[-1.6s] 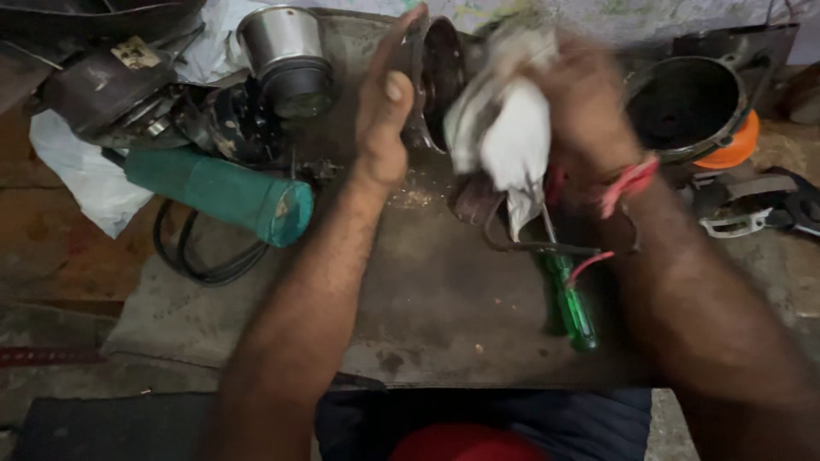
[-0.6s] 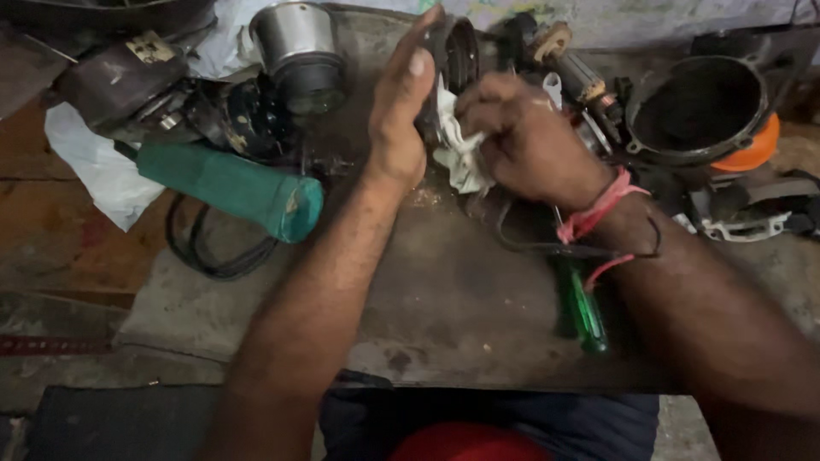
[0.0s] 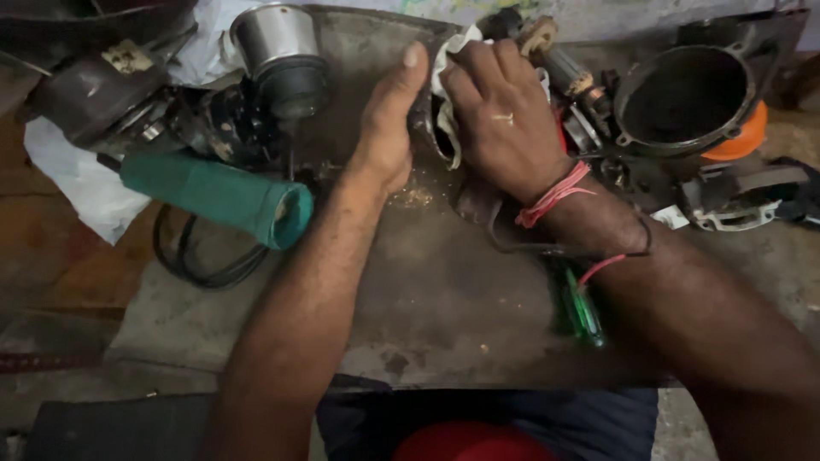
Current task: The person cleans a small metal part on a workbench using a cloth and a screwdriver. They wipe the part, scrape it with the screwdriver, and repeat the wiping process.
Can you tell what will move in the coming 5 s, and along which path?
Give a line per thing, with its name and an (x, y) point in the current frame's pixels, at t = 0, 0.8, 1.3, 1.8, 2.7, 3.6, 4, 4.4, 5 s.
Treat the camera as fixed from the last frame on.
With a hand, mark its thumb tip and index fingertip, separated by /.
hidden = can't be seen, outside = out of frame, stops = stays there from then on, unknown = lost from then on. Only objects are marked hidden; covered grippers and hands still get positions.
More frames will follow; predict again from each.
round dark metal motor cover: (433, 102) (441, 81) (451, 73) (463, 71) (429, 74) (444, 69) (462, 69) (473, 80) (460, 74)
dirty white cloth: (448, 83) (538, 95) (455, 142) (462, 151) (477, 96) (444, 122) (461, 147) (487, 155) (456, 156)
left hand: (406, 58)/(446, 52) (390, 63)/(436, 34) (419, 77)/(450, 39) (445, 91)/(459, 40) (398, 85)/(441, 52) (419, 83)/(449, 44) (445, 101)/(457, 39) (485, 147)/(453, 23) (426, 77)/(446, 43)
right hand: (456, 111)/(445, 73) (562, 52)/(567, 35) (458, 133)/(452, 107) (457, 129)/(457, 105) (500, 94)/(499, 73) (459, 123)/(453, 108) (452, 122)/(453, 114) (470, 99)/(467, 87) (452, 130)/(452, 116)

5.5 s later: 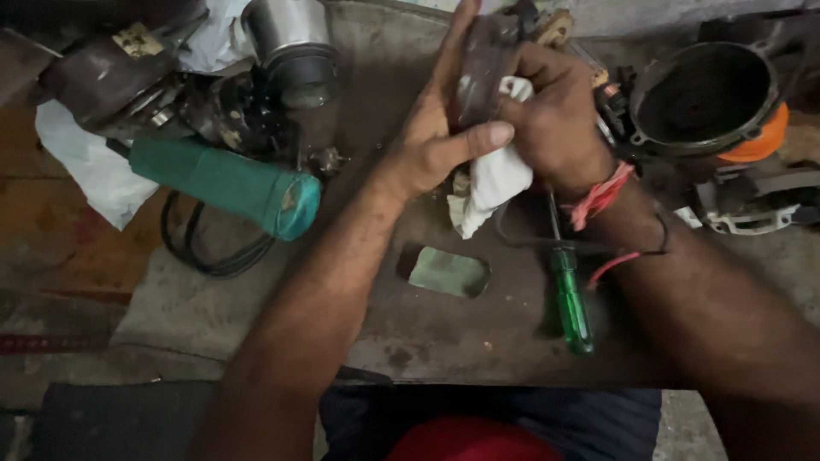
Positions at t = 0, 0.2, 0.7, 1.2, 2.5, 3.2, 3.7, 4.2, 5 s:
round dark metal motor cover: (484, 70) (471, 64) (478, 62) (489, 74) (425, 73) (464, 49) (431, 71) (444, 79) (427, 72)
dirty white cloth: (497, 166) (481, 174) (478, 175) (504, 171) (588, 108) (516, 161) (595, 105) (613, 87) (643, 56)
green-handled screwdriver: (561, 256) (561, 256) (561, 256) (561, 256) (561, 256) (561, 256) (561, 256) (561, 256) (579, 206)
left hand: (495, 134)/(458, 14) (449, 92)/(463, 13) (455, 86)/(470, 31) (509, 157)/(453, 13) (389, 27)/(366, 4) (463, 92)/(410, 6) (449, 104)/(400, 5) (450, 128)/(423, 19) (453, 113)/(398, 8)
right hand: (482, 92)/(479, 77) (474, 116)/(475, 95) (466, 120)/(466, 104) (485, 86)/(496, 79) (638, 9)/(625, 12) (478, 104)/(473, 77) (538, 77)/(545, 18) unknown

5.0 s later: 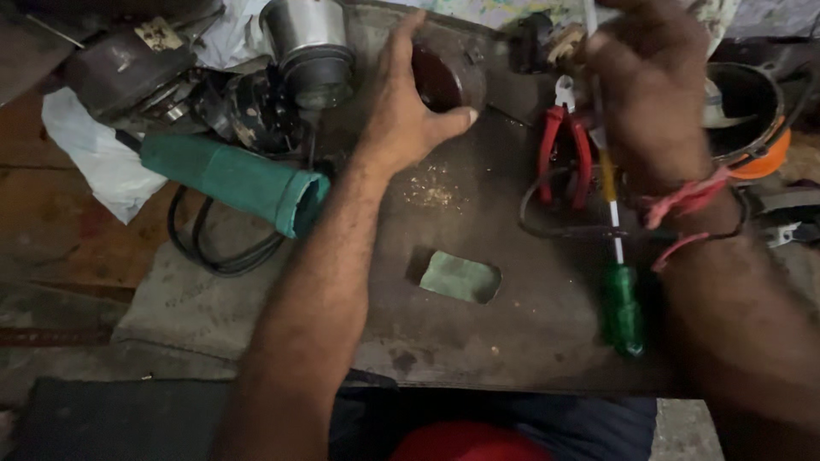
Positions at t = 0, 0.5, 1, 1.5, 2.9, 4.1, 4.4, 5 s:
round dark metal motor cover: (447, 77) (450, 84) (452, 70) (467, 82) (468, 81) (474, 77) stops
green-handled screwdriver: (614, 211) (645, 195) (674, 181) (686, 177) (675, 159) (667, 175) stops
left hand: (470, 118)/(421, 13) (482, 123)/(428, 46) (474, 100)/(419, 31) (483, 108)/(458, 87) (488, 107)/(471, 77) (493, 105)/(459, 63) (493, 104)/(464, 68) (492, 103)/(465, 66)
right hand: (593, 40)/(593, 15) (602, 72)/(577, 61) (516, 110)/(495, 87) (532, 92)/(522, 78) (507, 91)/(503, 81) (506, 104)/(501, 99) (500, 113)/(501, 111) (502, 101)/(502, 94)

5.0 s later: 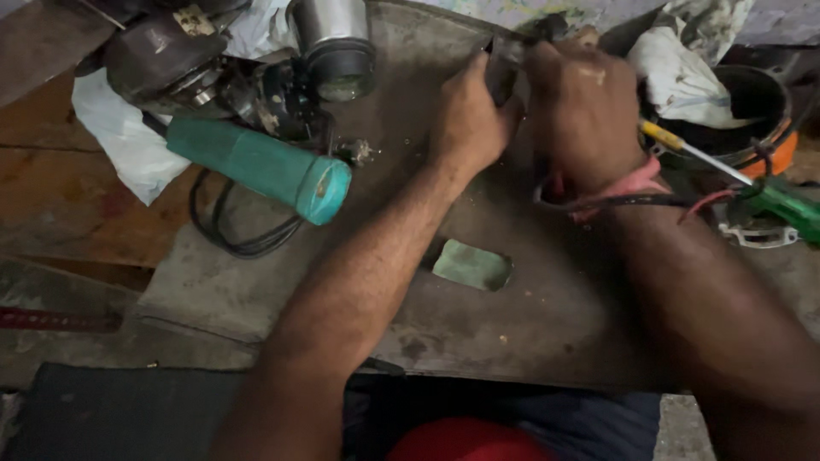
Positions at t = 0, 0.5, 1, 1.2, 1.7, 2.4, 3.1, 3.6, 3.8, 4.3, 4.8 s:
green-handled screwdriver: (702, 156) (714, 143) (719, 135) (708, 173) (713, 156) (714, 161) (715, 152) (707, 155) (713, 154) (692, 173) (682, 178)
left hand: (519, 93)/(494, 57) (518, 89)/(493, 52) (522, 95)/(492, 47) (524, 86)/(494, 52) (519, 93)/(496, 54) (524, 93)/(500, 52) (524, 94)/(507, 66) (511, 89)/(479, 44) (506, 92)/(483, 54) (508, 89)/(474, 50) (505, 83)/(491, 66)
right hand: (532, 91)/(533, 83) (538, 75)/(536, 71) (533, 81)/(540, 67) (533, 110)/(525, 83) (534, 99)/(529, 76) (543, 101)/(535, 79) (540, 82)/(540, 64) (539, 82)/(541, 74) (547, 79)/(541, 72) (517, 109)/(518, 86) (508, 117)/(506, 93)

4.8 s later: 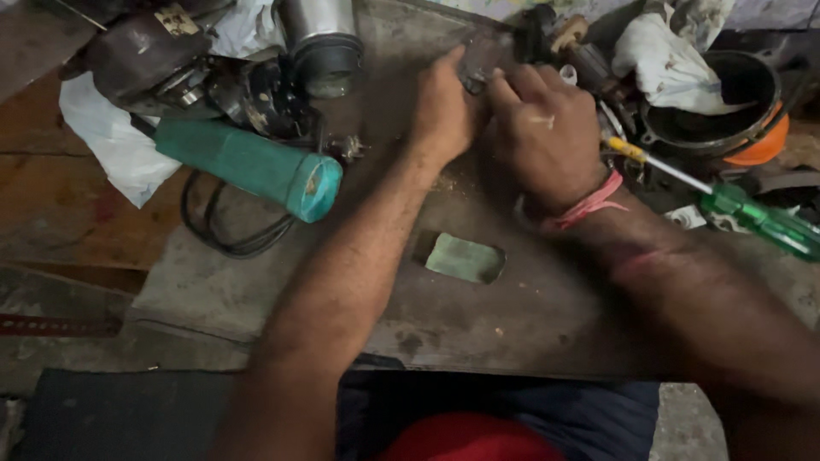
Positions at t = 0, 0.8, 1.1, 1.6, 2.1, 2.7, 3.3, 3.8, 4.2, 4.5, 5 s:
dirty white cloth: (666, 61) (666, 61) (666, 61) (666, 61) (666, 61) (666, 61) (671, 27) (702, 56) (730, 83) (757, 79) (757, 79)
green-handled screwdriver: (674, 172) (688, 185) (705, 200) (741, 228) (776, 255) (696, 183) (689, 184) (689, 184) (689, 184) (746, 232) (758, 234)
left hand: (496, 77)/(482, 60) (503, 88)/(481, 56) (506, 75)/(469, 36) (496, 79)/(503, 24) (499, 76)/(503, 56) (502, 68)/(502, 45) (506, 88)/(504, 60) (514, 87)/(502, 56) (478, 86)/(497, 29) (493, 72)/(485, 3) (509, 124)/outside
right hand: (498, 111)/(496, 88) (507, 89)/(508, 76) (546, 75)/(525, 45) (541, 83)/(544, 64) (539, 92)/(538, 80) (549, 70)/(549, 40) (666, 47)/(676, 23) (680, 74)/(709, 48) (692, 52)/(733, 28) (628, 183)/(649, 177) (660, 163)/(656, 151)

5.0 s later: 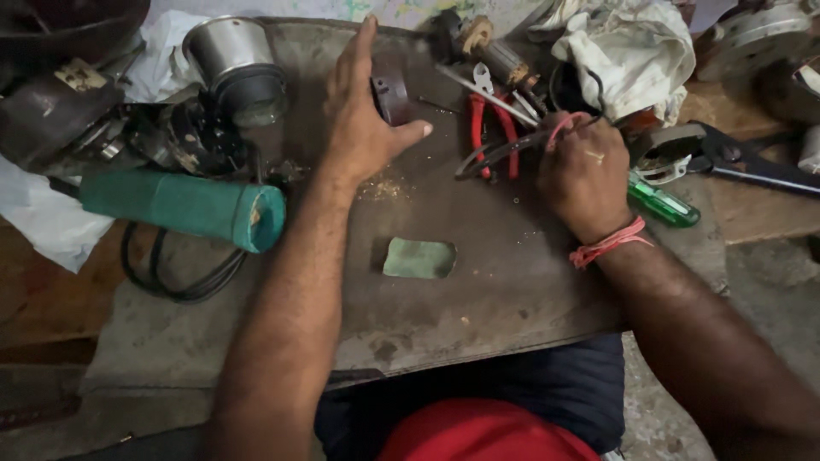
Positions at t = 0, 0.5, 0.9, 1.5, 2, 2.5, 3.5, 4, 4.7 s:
round dark metal motor cover: (389, 92) (363, 80) (384, 83) stops
green-handled screwdriver: (635, 187) (567, 105) (540, 116) (557, 100) (549, 104) (556, 112) (545, 110) (555, 115) (548, 115)
left hand: (423, 129)/(366, 22) (400, 110)/(331, 18) (403, 107)/(362, 36) (392, 106)/(380, 41) (402, 107)/(380, 36) (409, 107)/(378, 35) (416, 108)/(379, 35) (422, 111)/(382, 35) (414, 110)/(380, 35)
right hand: (555, 142)/(549, 131) (531, 80)/(528, 60) (456, 66)/(443, 44) (460, 74)/(446, 62) (457, 75)/(429, 58) (451, 77)/(434, 66) (447, 77)/(424, 62) (450, 94)/(427, 70) (444, 76)/(429, 65)

